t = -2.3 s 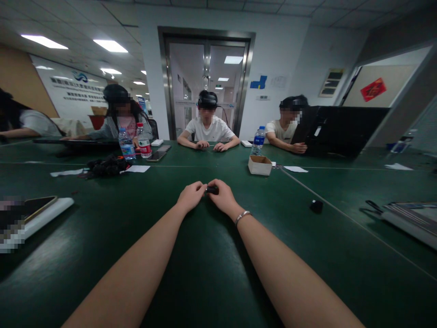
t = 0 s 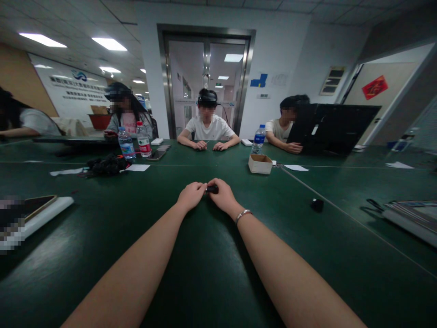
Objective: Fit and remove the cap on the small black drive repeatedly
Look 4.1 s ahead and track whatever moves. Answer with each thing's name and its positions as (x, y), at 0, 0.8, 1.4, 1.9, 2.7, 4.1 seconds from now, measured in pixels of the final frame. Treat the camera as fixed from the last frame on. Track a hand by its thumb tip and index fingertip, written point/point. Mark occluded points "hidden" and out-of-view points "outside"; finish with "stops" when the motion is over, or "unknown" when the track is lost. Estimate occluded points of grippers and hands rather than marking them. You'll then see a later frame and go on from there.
left hand: (206, 183)/(204, 194) (206, 181)/(204, 195) (207, 183)/(205, 192) (206, 182)/(205, 196) (205, 180)/(203, 196) (204, 178)/(207, 181)
right hand: (211, 193)/(208, 188) (212, 193)/(209, 188) (210, 193)/(208, 188) (211, 193)/(209, 188) (211, 193)/(207, 189) (204, 189)/(209, 176)

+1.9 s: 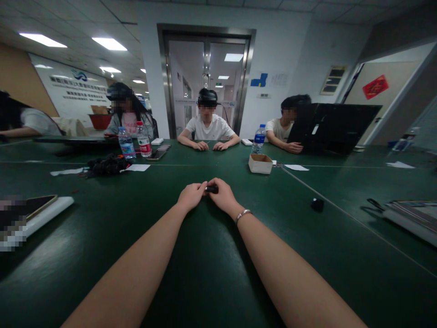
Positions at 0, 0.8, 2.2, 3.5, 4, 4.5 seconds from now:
small silver-tipped USB stick: (206, 189) (204, 189) hidden hidden hidden (85, 200)
left hand: (206, 182)/(205, 195) (205, 179)/(203, 196) (204, 178)/(207, 181) (85, 193)/(88, 206) (83, 195)/(87, 205) (89, 198)/(88, 203)
right hand: (211, 193)/(209, 188) (211, 193)/(207, 188) (204, 189)/(209, 175) outside/(165, 327) unknown

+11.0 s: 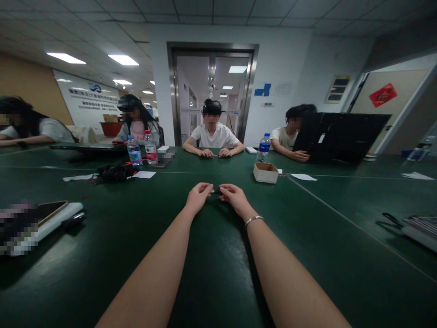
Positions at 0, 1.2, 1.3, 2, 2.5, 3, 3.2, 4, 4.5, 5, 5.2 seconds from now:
left hand: (212, 187)/(212, 188) (211, 189)/(210, 196) (213, 190)/(211, 191) (212, 192)/(211, 192) (213, 194)/(212, 193) stops

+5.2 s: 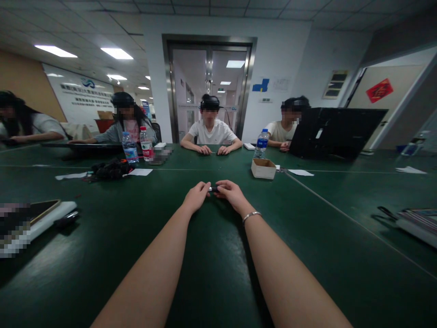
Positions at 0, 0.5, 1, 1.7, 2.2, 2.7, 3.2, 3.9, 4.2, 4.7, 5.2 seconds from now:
small silver-tipped USB stick: (210, 189) (210, 188) (208, 189) (209, 188) (207, 193) (254, 192) (303, 192) hidden hidden hidden hidden
black adapter block: (215, 189) (214, 189) (215, 190) (214, 189) (212, 193) (259, 192) (302, 200) hidden hidden hidden hidden
left hand: (209, 184)/(209, 193) (210, 183)/(208, 197) (208, 181)/(207, 195) (209, 183)/(207, 194) (209, 184)/(208, 198) (142, 197)/(141, 190) (94, 210)/(96, 210) (185, 191)/(187, 192) (187, 191)/(190, 192) stops
right hand: (216, 188)/(217, 184) (215, 190)/(216, 185) (215, 198)/(213, 186) (215, 197)/(213, 186) (207, 197)/(207, 194) (249, 192)/(255, 191) (303, 183)/(298, 193) unknown

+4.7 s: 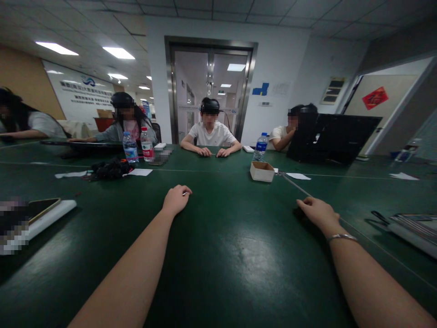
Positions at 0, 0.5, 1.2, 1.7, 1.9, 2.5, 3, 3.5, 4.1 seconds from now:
left hand: (188, 193)/(191, 194) (189, 193)/(191, 194) (205, 184)/(209, 182) (201, 184)/(203, 183) (207, 186)/(205, 186) (209, 184)/(205, 182) (208, 183)/(207, 184) stops
right hand: (298, 201)/(301, 206) (309, 198)/(309, 205) (220, 197)/(220, 198) (203, 195)/(205, 192) (208, 191)/(209, 191) (208, 190)/(210, 190) (210, 188)/(210, 187) stops

